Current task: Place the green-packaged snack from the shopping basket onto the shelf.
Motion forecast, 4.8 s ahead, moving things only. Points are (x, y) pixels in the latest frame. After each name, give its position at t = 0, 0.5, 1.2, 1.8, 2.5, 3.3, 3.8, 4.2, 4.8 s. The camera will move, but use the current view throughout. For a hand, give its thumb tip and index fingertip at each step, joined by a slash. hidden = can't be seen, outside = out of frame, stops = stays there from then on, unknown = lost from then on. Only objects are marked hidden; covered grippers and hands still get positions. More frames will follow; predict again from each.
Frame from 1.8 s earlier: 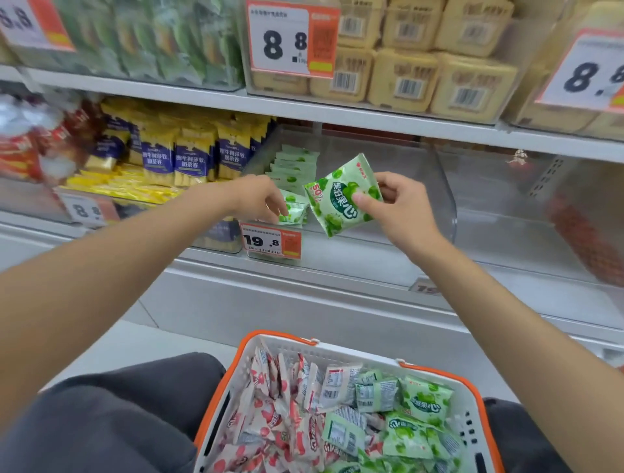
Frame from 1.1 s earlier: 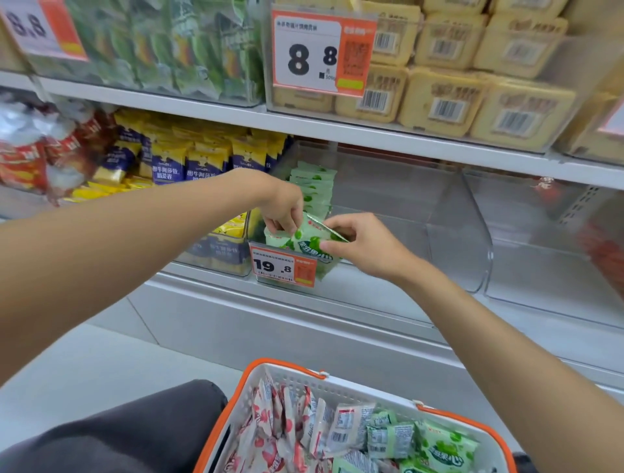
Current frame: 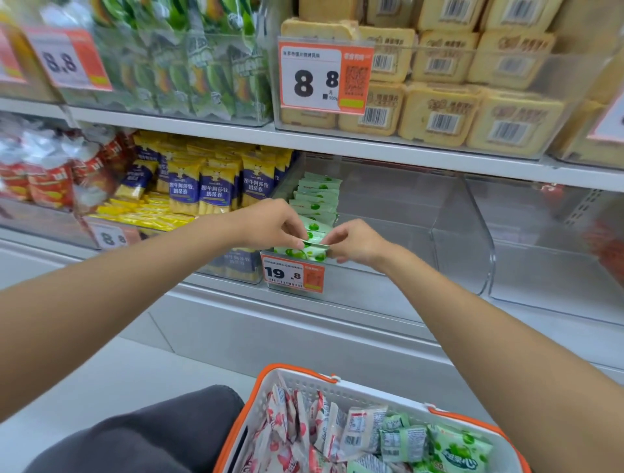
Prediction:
green snack packet: (310, 249) (313, 252) (318, 252) (296, 252) stops
green snack packet: (404, 444) (404, 444) (404, 444) (404, 444) (404, 444) (404, 444) (401, 449) (382, 396) (410, 268)
left hand: (305, 246)/(309, 240) (306, 251)/(297, 252) (315, 256)/(311, 251) (263, 226)/(263, 229) (275, 224)/(260, 228) (356, 415)/(356, 418) (365, 418)/(357, 432) (375, 385)/(369, 380) (369, 265)/(375, 283)
right hand: (323, 255)/(321, 250) (325, 251)/(322, 252) (320, 244)/(329, 246) (295, 248)/(300, 257) (318, 226)/(330, 237) (423, 453)/(408, 446) (422, 447)/(412, 447) (408, 444)/(410, 398) (424, 277)/(438, 263)

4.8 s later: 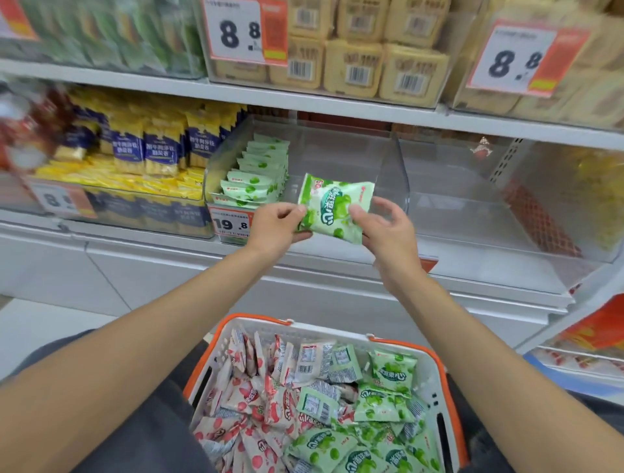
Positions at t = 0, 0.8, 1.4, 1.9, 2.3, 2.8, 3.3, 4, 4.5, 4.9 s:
green snack packet: (237, 203) (237, 203) (237, 203) (251, 198) (251, 201) (239, 201) stops
green snack packet: (335, 208) (310, 169) (305, 163) stops
left hand: (304, 210)/(309, 225) (288, 165)/(286, 146) (270, 155)/(273, 152) (247, 199)/(250, 206) (250, 199)/(225, 211) (214, 170)/(219, 181) (211, 166)/(218, 179) (211, 168)/(217, 182) (281, 238)/(286, 251) (298, 347)/(296, 359)
right hand: (347, 214)/(361, 204) (312, 174)/(321, 175) (308, 173)/(319, 168) (256, 202)/(258, 206) (260, 199)/(266, 204) (240, 204)/(258, 208) (236, 171)/(264, 145) (243, 187)/(248, 219) (306, 241)/(300, 240) (339, 402)/(335, 393)

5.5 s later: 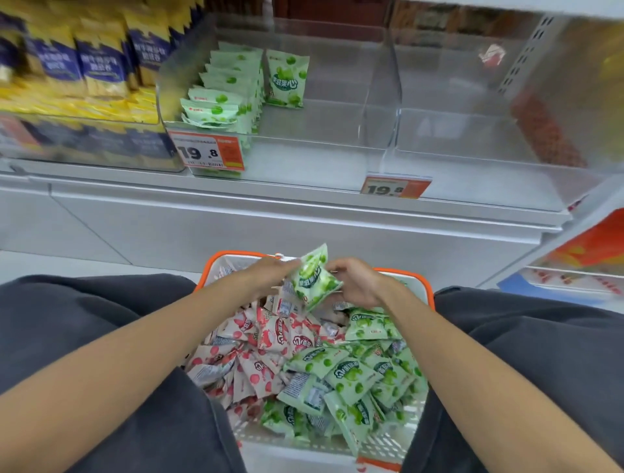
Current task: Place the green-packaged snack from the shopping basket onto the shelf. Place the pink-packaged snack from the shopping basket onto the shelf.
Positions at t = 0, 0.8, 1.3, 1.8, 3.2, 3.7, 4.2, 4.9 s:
green snack packet: (313, 278) (308, 105) (298, 89) (285, 86) stops
pink snack packet: (301, 292) (301, 292) hidden hidden (309, 287) (323, 228) (467, 101) (400, 89)
left hand: (302, 264)/(296, 274) (258, 56)/(266, 67) (249, 88)/(236, 67) (250, 87)/(237, 66) (284, 287)/(292, 260) (326, 220)/(321, 224) (405, 53)/(385, 85) (397, 71)/(383, 96)
right hand: (323, 270)/(310, 276) (306, 112)/(307, 111) (288, 96)/(310, 94) (285, 98)/(298, 93) (323, 272)/(323, 277) (330, 250)/(326, 234) (459, 128)/(456, 120) (401, 105)/(408, 102)

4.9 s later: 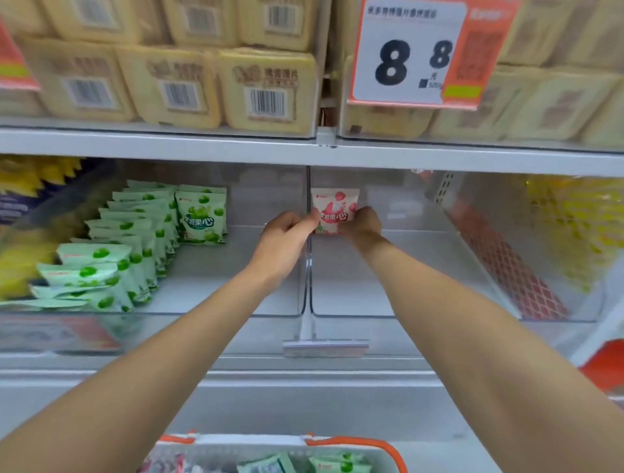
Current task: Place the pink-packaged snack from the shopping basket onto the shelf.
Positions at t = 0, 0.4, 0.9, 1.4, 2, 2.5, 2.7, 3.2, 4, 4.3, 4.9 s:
pink snack packet: (334, 210) (335, 210) (336, 212) (336, 230) (337, 260) (337, 260) (337, 260) (337, 260) (351, 240) (339, 218) (347, 214)
pink snack packet: outside outside outside outside outside (247, 472) (266, 427) (313, 353) (425, 229) (429, 224) (410, 240)
left hand: (314, 209)/(307, 230) (316, 207)/(312, 223) (317, 209)/(307, 230) (286, 303)/(277, 318) outside outside (241, 463)/(238, 457) (285, 339)/(286, 371) (338, 259)/(346, 230) (331, 225)/(332, 210) (333, 215)/(340, 199)
right hand: (338, 225)/(345, 220) (353, 209)/(348, 225) (355, 207)/(358, 224) (342, 264)/(331, 261) outside outside (235, 464)/(238, 458) (306, 357)/(292, 369) (432, 213)/(434, 225) (436, 208)/(438, 212) (405, 231)/(410, 232)

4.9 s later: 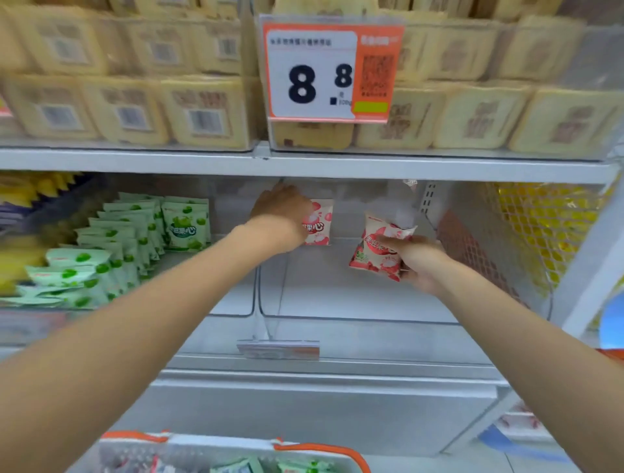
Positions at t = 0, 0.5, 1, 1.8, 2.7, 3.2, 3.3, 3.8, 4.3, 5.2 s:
pink snack packet: (315, 222) (307, 209) stops
pink snack packet: (382, 248) (322, 238) (316, 231) stops
green snack packet: (237, 467) (237, 467) (237, 467) (237, 467) outside (181, 439) (173, 438) (144, 248) (197, 233) (158, 233)
left hand: (301, 223)/(310, 208) (286, 256)/(281, 240) (283, 255)/(282, 237) (244, 282)/(239, 278) outside (161, 445)/(175, 440) (150, 425)/(171, 428) (57, 230)/(71, 267) (85, 239)/(91, 242) (91, 264)/(99, 274)
right hand: (372, 239)/(378, 240) (311, 240)/(332, 234) (323, 236)/(325, 238) (311, 259)/(302, 256) outside (194, 436)/(201, 448) (170, 447)/(168, 452) (147, 268)/(149, 264) (188, 246)/(221, 226) (165, 253)/(159, 236)

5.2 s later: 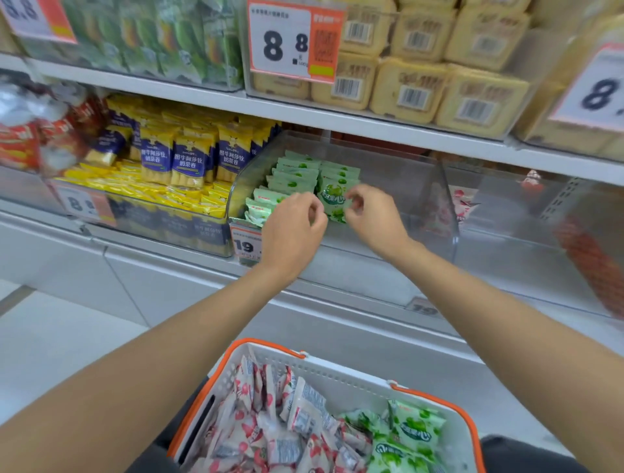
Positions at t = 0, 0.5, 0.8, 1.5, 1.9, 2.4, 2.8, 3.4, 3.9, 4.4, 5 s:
green snack packet: (415, 427) (407, 421) (401, 417) (364, 275) (350, 192) (332, 200) (333, 200) (334, 208) stops
green snack packet: (400, 458) (400, 458) (400, 458) (400, 458) (400, 458) (400, 458) (400, 458) (400, 458) (386, 454) (355, 389) (353, 347)
left hand: (318, 207)/(319, 216) (319, 370)/(319, 384) (346, 393)/(348, 389) (366, 306)/(366, 283) (311, 191)/(300, 186) (310, 195)/(298, 192) (310, 193)/(300, 194) (348, 288)/(348, 296) (328, 407)/(328, 417) (379, 438)/(367, 387) (351, 314)/(340, 351)
right hand: (353, 210)/(346, 194) (406, 421)/(396, 389) (427, 427)/(427, 444) (373, 308)/(373, 292) (348, 210)/(362, 208) (334, 210)/(351, 197) (329, 210)/(349, 204) (367, 285)/(359, 283) outside/(409, 457) (377, 383)/(370, 398) (361, 360)/(362, 360)

